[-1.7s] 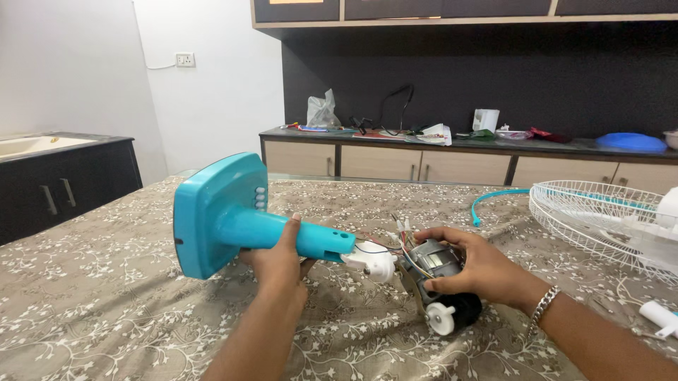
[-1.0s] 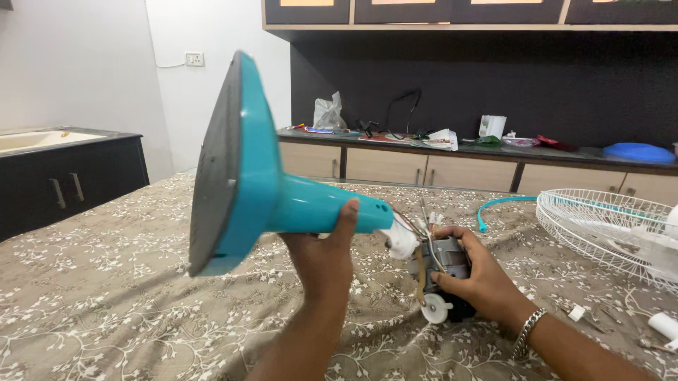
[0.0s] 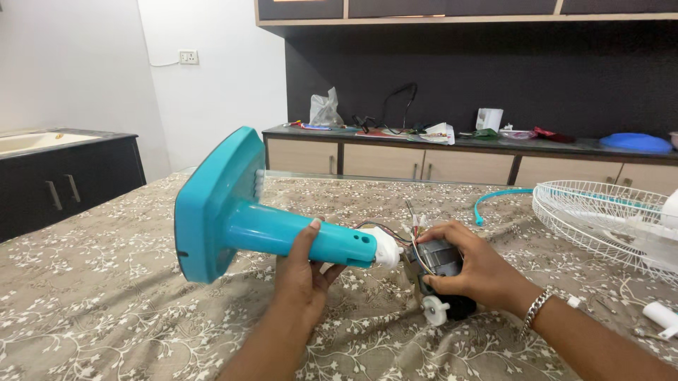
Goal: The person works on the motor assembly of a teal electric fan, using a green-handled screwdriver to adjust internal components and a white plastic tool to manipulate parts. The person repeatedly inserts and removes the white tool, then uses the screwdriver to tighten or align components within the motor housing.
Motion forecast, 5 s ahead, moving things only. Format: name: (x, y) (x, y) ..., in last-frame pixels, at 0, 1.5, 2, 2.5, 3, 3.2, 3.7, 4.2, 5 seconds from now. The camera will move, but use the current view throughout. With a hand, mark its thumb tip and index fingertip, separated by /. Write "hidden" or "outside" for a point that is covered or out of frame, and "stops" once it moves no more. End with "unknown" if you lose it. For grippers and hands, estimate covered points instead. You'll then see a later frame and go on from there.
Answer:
teal fan base with stand column: (246, 222) (236, 235) (229, 231) (228, 227) (225, 230) (230, 226) (219, 239) (212, 246) (227, 224)
grey fan motor assembly with white plastic fittings: (438, 273) (443, 286) (445, 287) (447, 287) (447, 289) (448, 285) (440, 284) stops
left hand: (315, 227)/(310, 226) (343, 240)/(315, 218) (338, 237)/(351, 222) (347, 241)/(359, 226) (342, 239)/(353, 226) (340, 237)/(353, 229) (335, 239)/(341, 231) (316, 237)/(330, 221) (347, 244)/(355, 228)
right hand: (428, 284)/(420, 242) (427, 306)/(441, 270) (430, 308)/(451, 274) (434, 307)/(458, 280) (433, 308)/(461, 279) (441, 304)/(464, 271) (432, 301)/(452, 269) (434, 303)/(458, 273) (431, 312)/(459, 285)

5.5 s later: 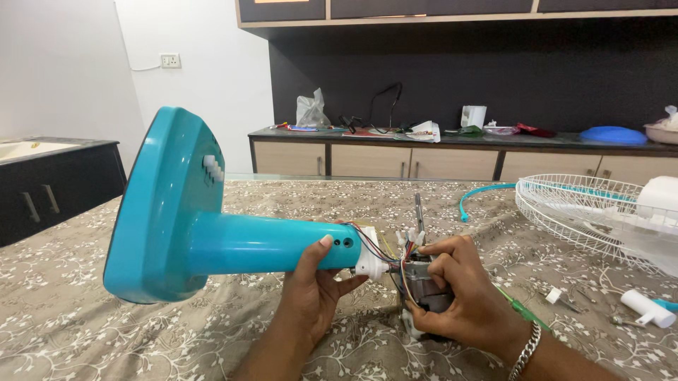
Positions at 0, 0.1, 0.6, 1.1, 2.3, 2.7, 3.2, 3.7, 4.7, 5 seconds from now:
teal fan base with stand column: (201, 235) (202, 233) (196, 246) (198, 240) (201, 227) (199, 237) (221, 229) (237, 237) stops
grey fan motor assembly with white plastic fittings: (425, 287) (424, 288) (421, 287) (421, 288) (430, 287) (425, 284) (438, 289) (434, 297) stops
left hand: (327, 240)/(335, 227) (326, 239)/(335, 227) (322, 238)/(330, 229) (322, 238)/(330, 230) (328, 228)/(324, 227) (315, 229)/(329, 220) (298, 227)/(307, 237) (363, 272)/(360, 279) (370, 293)/(356, 260) (374, 269)/(339, 235)
right hand: (412, 310)/(442, 286) (412, 310)/(443, 287) (410, 307)/(436, 279) (413, 292)/(428, 257) (423, 280)/(431, 253) (418, 273)/(424, 253) (443, 271)/(439, 254) (434, 263)/(422, 270) (423, 261)/(414, 289) (421, 263)/(418, 274)

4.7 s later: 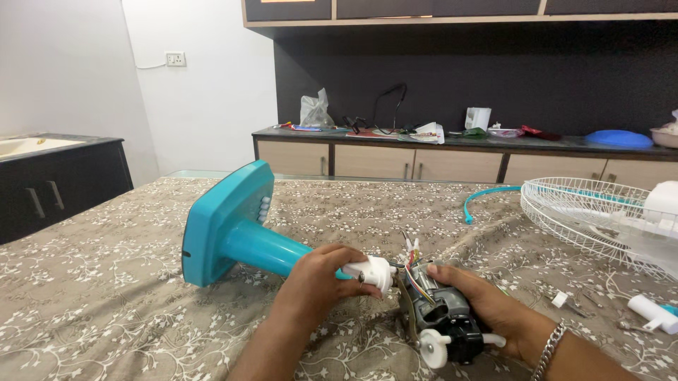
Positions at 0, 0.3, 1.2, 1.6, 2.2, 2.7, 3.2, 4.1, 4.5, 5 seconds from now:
grey fan motor assembly with white plastic fittings: (436, 305) (436, 299) (426, 289) (428, 285) (431, 284) (428, 282) (419, 277) stops
left hand: (377, 294)/(363, 262) (381, 271)/(345, 237) (391, 287)/(352, 261) (390, 282)/(352, 260) (397, 262)/(357, 251) (393, 248)/(373, 232) (420, 333)/(388, 303) (402, 311)/(388, 299) (403, 308)/(390, 295) (401, 308)/(388, 293)
right hand: (430, 264)/(420, 292) (428, 266)/(424, 276) (453, 265)/(451, 280) (480, 304)/(485, 313) (476, 297)/(488, 326) (463, 314)/(466, 320) (451, 301)/(453, 305) (458, 280)/(462, 319) (455, 302)/(458, 317) (464, 284)/(453, 295)

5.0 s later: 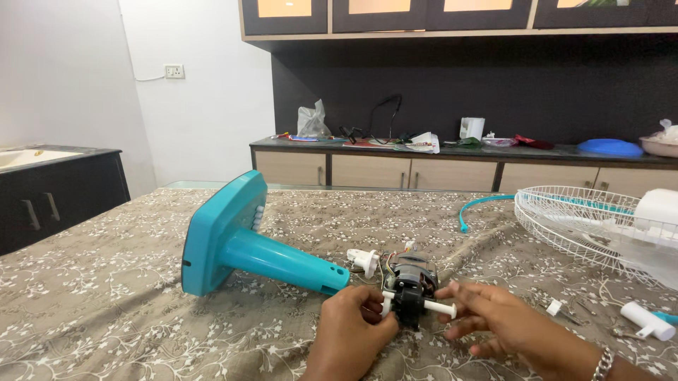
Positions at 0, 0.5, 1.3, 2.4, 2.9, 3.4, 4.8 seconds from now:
left hand: (394, 315)/(382, 301) (397, 330)/(387, 295) (395, 335)/(389, 296) (408, 338)/(395, 301) (401, 334)/(390, 300) (398, 329)/(389, 295) (383, 316)/(387, 283)
right hand: (455, 292)/(445, 302) (449, 327)/(443, 316) (447, 300)/(448, 312) (460, 291)/(454, 321) (457, 311)/(455, 307) (457, 292)/(460, 321) (440, 307)/(468, 352)

